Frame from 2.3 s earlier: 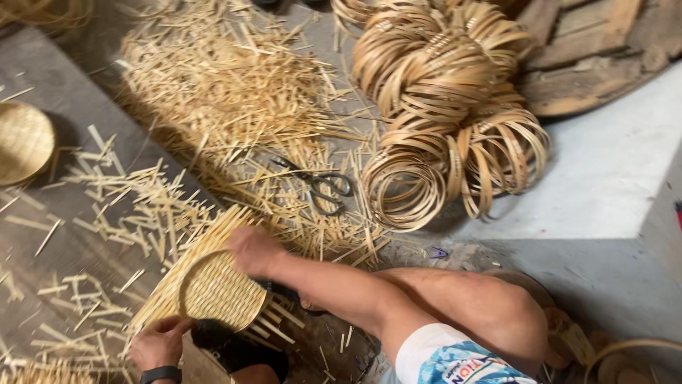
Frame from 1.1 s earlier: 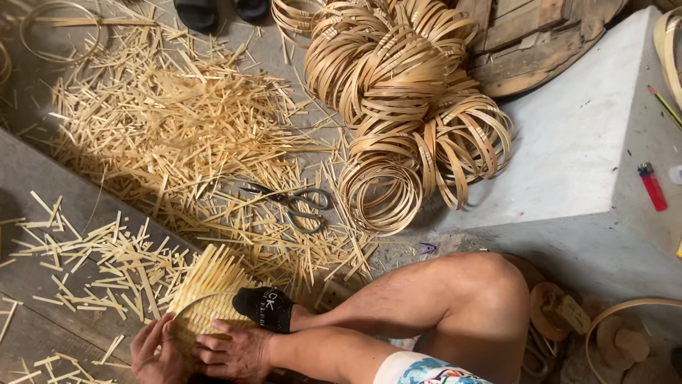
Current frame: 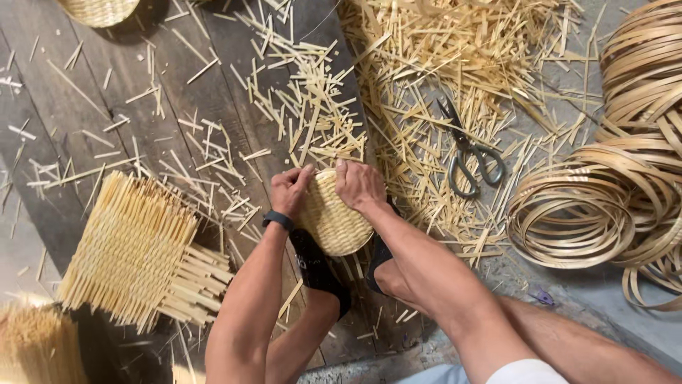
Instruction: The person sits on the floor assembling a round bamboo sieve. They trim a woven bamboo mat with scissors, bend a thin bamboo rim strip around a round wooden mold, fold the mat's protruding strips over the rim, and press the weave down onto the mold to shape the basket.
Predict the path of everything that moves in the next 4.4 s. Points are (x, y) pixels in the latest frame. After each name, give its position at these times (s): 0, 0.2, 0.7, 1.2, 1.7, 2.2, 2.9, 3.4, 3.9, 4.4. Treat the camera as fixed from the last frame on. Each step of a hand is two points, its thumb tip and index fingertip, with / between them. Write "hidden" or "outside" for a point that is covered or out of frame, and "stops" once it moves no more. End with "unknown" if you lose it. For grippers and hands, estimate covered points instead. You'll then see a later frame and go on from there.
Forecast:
dark metal scissors: (465, 149) (465, 149) (465, 149) (460, 138) (451, 213) (420, 198) (410, 177) (415, 177) (419, 178) (409, 178)
round wooden mold: hidden hidden (353, 168) (333, 203) (349, 192) (359, 194) (358, 200) stops
woven bamboo mat: (335, 211) (336, 207) (349, 154) (334, 197) (349, 192) (359, 192) (355, 198) stops
thin bamboo rim ring: (335, 211) (336, 207) (350, 161) (333, 203) (349, 192) (359, 194) (358, 200) stops
left hand: (311, 161)/(314, 173) (324, 162)/(315, 158) (345, 184)/(325, 176) (344, 236)/(330, 211) (374, 197)/(349, 162) (386, 202)/(345, 176) (378, 221)/(361, 179) (373, 228)/(361, 185) (366, 229)/(366, 187) (378, 217)/(346, 181)
right hand: (336, 153)/(344, 178) (342, 142)/(350, 166) (515, 158)/(514, 162) (461, 174)/(477, 151) (445, 232)/(457, 218) (436, 200)/(443, 200) (433, 171)/(439, 172) (431, 170)/(442, 175) (431, 169)/(444, 174) (424, 175)/(434, 169)

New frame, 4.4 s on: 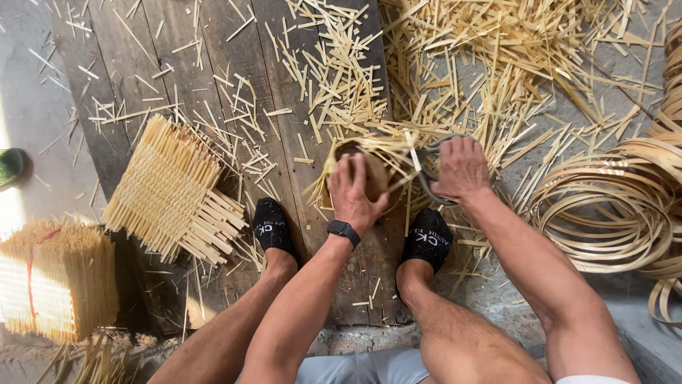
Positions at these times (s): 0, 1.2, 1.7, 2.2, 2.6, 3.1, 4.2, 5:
dark metal scissors: (423, 161) (428, 159) (416, 158) (409, 158) (411, 159) (481, 125) stops
left hand: (385, 195)/(356, 153) (388, 188)/(344, 155) (378, 204)/(364, 154) (376, 211)/(382, 167) (366, 217)/(388, 178) (361, 170)/(363, 142) (327, 164)/(325, 162) (350, 202)/(355, 203)
right hand: (440, 160)/(451, 154) (439, 162)/(456, 156) (428, 163)/(451, 153) (423, 165)/(447, 157) (423, 168)/(448, 155) (474, 148)/(486, 147) (400, 189)/(403, 189) (393, 202)/(393, 206)

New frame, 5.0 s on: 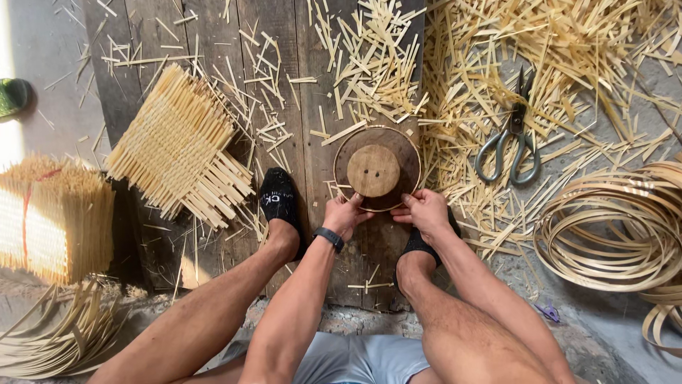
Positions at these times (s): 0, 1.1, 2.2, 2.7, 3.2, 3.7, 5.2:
round wooden mold: (376, 169) (424, 180) (371, 144) (368, 141) (368, 141) hidden hidden
woven bamboo mat: (376, 169) (340, 136) hidden hidden hidden hidden hidden
thin bamboo rim ring: (377, 169) (340, 136) hidden hidden hidden hidden hidden
woven bamboo mat: (176, 146) (176, 146) (176, 146) (173, 137) (150, 107) (366, 146) (361, 162)
left hand: (362, 189)/(366, 190) (306, 113)/(321, 120) (330, 135)/(328, 120) (227, 143)/(227, 140) (158, 101)/(164, 103) (388, 193)/(386, 165) (353, 217)/(372, 163)
right hand: (404, 195)/(403, 199) (460, 186)/(430, 170) (399, 155)/(398, 152) (412, 176)/(406, 180) (417, 168)/(407, 170) (417, 157)/(416, 155) (629, 276)/(669, 288)

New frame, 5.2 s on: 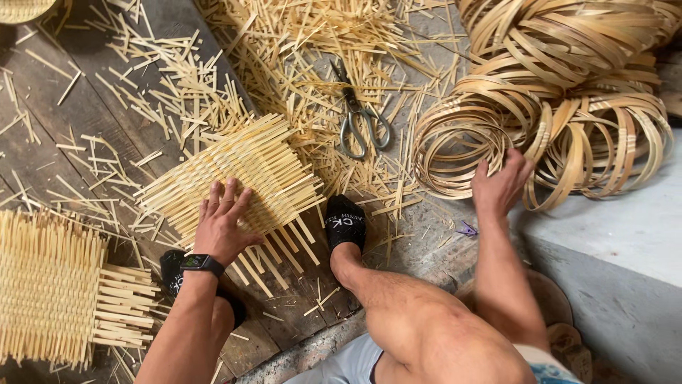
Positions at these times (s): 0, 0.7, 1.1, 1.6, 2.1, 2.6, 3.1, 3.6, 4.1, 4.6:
thin bamboo rim ring: (465, 151) (338, 185) (308, 207) (252, 203) (311, 277) (249, 199) (242, 208) (238, 173) (244, 176) (243, 175)
left hand: (263, 243)/(250, 188) (250, 162)/(270, 156) (226, 169)/(230, 198) (184, 147)/(164, 146) (183, 172)/(235, 226) (126, 190)/(176, 169) (156, 179)/(168, 207) (187, 183)/(183, 181) (205, 192)/(199, 187) (204, 192)/(197, 189)
right hand: (485, 163)/(510, 155) (372, 135)/(375, 136) (328, 127)/(347, 156) (294, 229)/(281, 223) (245, 228)/(234, 226) (260, 105)/(251, 115) (278, 124)/(266, 148) (274, 150)/(275, 144) stops

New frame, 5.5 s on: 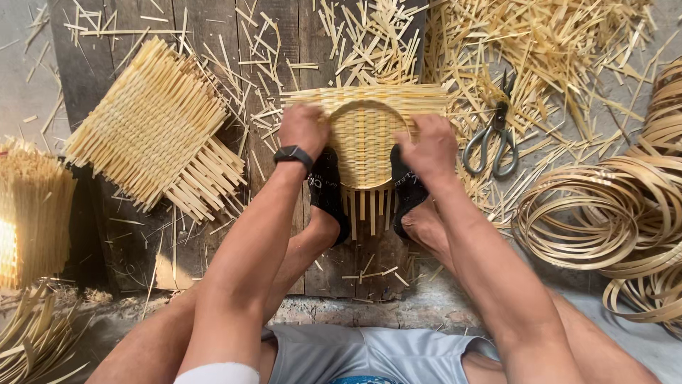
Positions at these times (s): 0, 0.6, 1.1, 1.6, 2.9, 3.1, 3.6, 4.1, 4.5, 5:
dark metal scissors: (497, 128) (497, 128) (497, 128) (497, 128) (497, 128) (497, 128) (494, 154) (468, 191) (448, 171) (451, 162)
round wooden mold: hidden hidden hidden hidden (385, 114) (361, 154) (368, 157) (373, 157) (379, 158) (378, 160)
woven bamboo mat: (364, 142) (374, 132) (377, 130) (366, 142) (397, 113) (373, 146) (382, 145) (387, 153) stops
thin bamboo rim ring: (367, 144) (374, 145) (372, 147) (364, 152) (384, 106) (361, 154) (368, 156) (373, 157) (379, 158) (378, 160)
left hand: (325, 121)/(325, 118) (370, 97)/(372, 95) (368, 97)/(367, 96) (366, 107)/(364, 109) (385, 147)/(386, 140) (344, 200)/(357, 184) (390, 180)/(384, 132) (393, 178)/(366, 130) (390, 185)/(379, 134) (389, 191)/(389, 140)
right hand: (395, 137)/(411, 121) (345, 190)/(341, 151) (345, 178)/(343, 163) (375, 108)/(376, 119) (486, 173)/(481, 175) (468, 164)/(477, 160) (473, 176)/(475, 172) (444, 201)/(459, 186) (445, 184)/(457, 186) (447, 160)/(460, 167)

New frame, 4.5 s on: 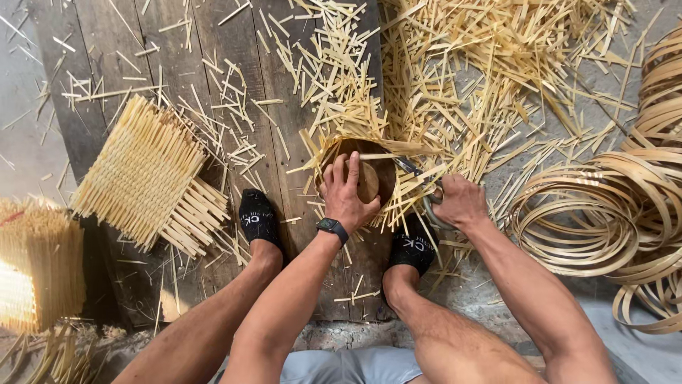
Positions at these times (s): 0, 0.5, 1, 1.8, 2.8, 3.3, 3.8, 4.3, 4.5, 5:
dark metal scissors: (424, 183) (424, 174) (415, 168) (418, 173) (413, 165) (403, 161) (399, 161) (395, 166) (413, 169) (415, 169)
left hand: (374, 201)/(353, 153) (373, 207)/(364, 157) (371, 199)/(344, 153) (374, 200)/(339, 157) (357, 208)/(364, 158) (375, 196)/(334, 157) (369, 205)/(357, 156) (369, 202)/(346, 158) (374, 201)/(339, 159) (369, 208)/(358, 160)
right hand: (435, 193)/(448, 193) (433, 169)/(448, 174) (426, 172)/(447, 168) (435, 165)/(442, 168) (425, 169)/(446, 163) (420, 172)/(438, 161) (421, 166)/(434, 162) (422, 165)/(429, 165) (430, 160)/(442, 165) (430, 157)/(444, 160)

